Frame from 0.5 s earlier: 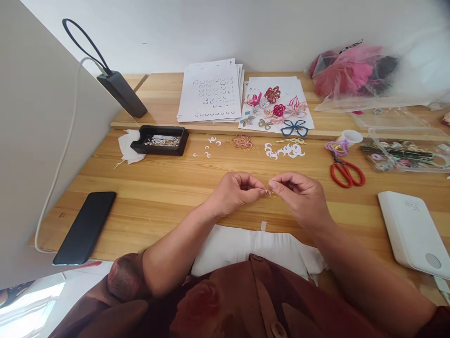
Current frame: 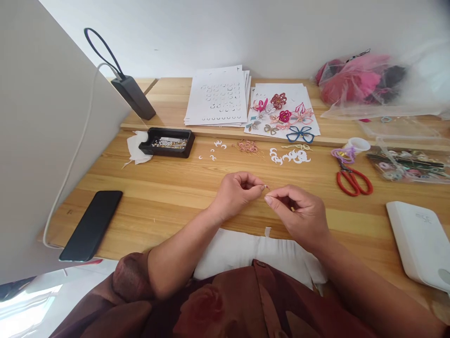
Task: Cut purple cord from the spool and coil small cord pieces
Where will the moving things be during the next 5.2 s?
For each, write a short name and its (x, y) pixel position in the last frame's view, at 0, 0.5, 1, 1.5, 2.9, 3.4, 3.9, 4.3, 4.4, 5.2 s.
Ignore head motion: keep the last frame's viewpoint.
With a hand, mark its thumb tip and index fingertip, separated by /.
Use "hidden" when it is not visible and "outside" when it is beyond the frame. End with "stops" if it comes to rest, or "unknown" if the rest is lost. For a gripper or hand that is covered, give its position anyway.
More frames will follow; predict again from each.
small thread-wrapped cord piece: (266, 188) (272, 194) (267, 193) (268, 193) (271, 196) (272, 191) (270, 193) (273, 200) (274, 200) (267, 189)
left hand: (268, 189)/(262, 189) (274, 195)/(268, 196) (268, 192)/(263, 192) (273, 189)/(267, 191) (272, 197)/(266, 197) (275, 192)/(267, 193) (271, 192)/(263, 193) (274, 199)/(266, 201) (274, 200)/(267, 201) (268, 187)/(262, 189)
right hand: (268, 197)/(269, 201) (270, 190)/(273, 193) (272, 196)/(271, 199) (267, 191)/(271, 195) (278, 192)/(277, 196) (270, 190)/(273, 194) (275, 191)/(275, 195) (275, 189)/(276, 192) (274, 189)/(275, 192) (272, 193)/(271, 196)

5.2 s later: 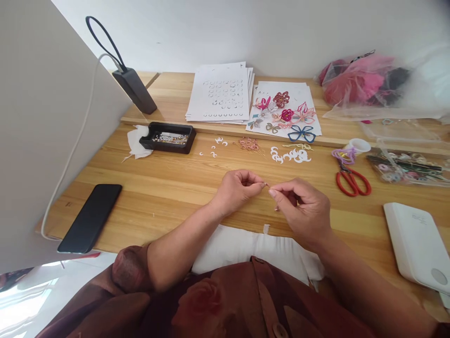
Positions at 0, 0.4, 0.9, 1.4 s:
left hand: (268, 185)/(262, 186) (276, 193)/(268, 193) stops

